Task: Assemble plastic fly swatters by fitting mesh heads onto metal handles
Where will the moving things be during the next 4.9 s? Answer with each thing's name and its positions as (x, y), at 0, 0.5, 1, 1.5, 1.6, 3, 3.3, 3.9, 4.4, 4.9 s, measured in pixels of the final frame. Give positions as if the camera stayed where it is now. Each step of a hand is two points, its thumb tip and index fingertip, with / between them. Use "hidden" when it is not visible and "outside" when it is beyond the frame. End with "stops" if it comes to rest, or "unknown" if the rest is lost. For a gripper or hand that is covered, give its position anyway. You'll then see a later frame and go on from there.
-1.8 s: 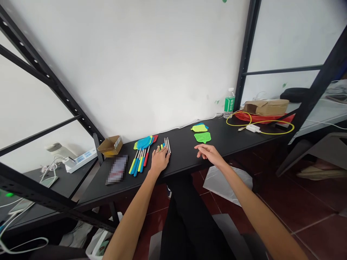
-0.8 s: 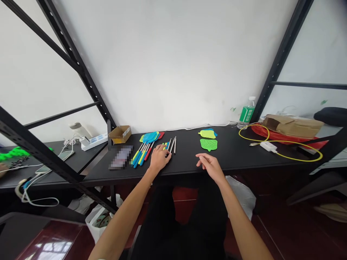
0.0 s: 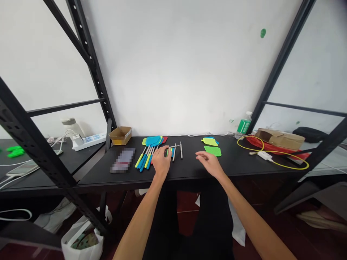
silver metal rod: (173, 147) hidden hidden hidden hidden (199, 175) (209, 168) (215, 165) (217, 165) (213, 162)
green plastic handle grip: hidden hidden (171, 153) (171, 153) (171, 153) (171, 153) (170, 151) (167, 156) (168, 166) (179, 172)
left hand: (169, 149)/(169, 147) (171, 153)/(173, 147) (181, 163)/(184, 164) (181, 164)/(184, 165) (181, 164)/(184, 166) (194, 157)/(194, 152) (171, 154)/(171, 150) (167, 163)/(168, 157) (163, 174)/(167, 173) (170, 175)/(176, 170)
right hand: (198, 156)/(195, 154) (179, 139)/(181, 152) (179, 139)/(184, 152) (179, 141)/(184, 154) (178, 141)/(184, 154) (196, 167)/(192, 174) (205, 161)/(202, 165) (216, 158)/(212, 158) (220, 154)/(212, 158) (209, 160)/(209, 162)

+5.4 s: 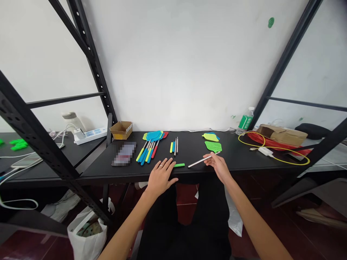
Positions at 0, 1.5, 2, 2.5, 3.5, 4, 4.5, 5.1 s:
silver metal rod: (204, 160) (196, 163) stops
right hand: (211, 152)/(204, 157) (203, 160)/(202, 160) (200, 163)/(199, 157) stops

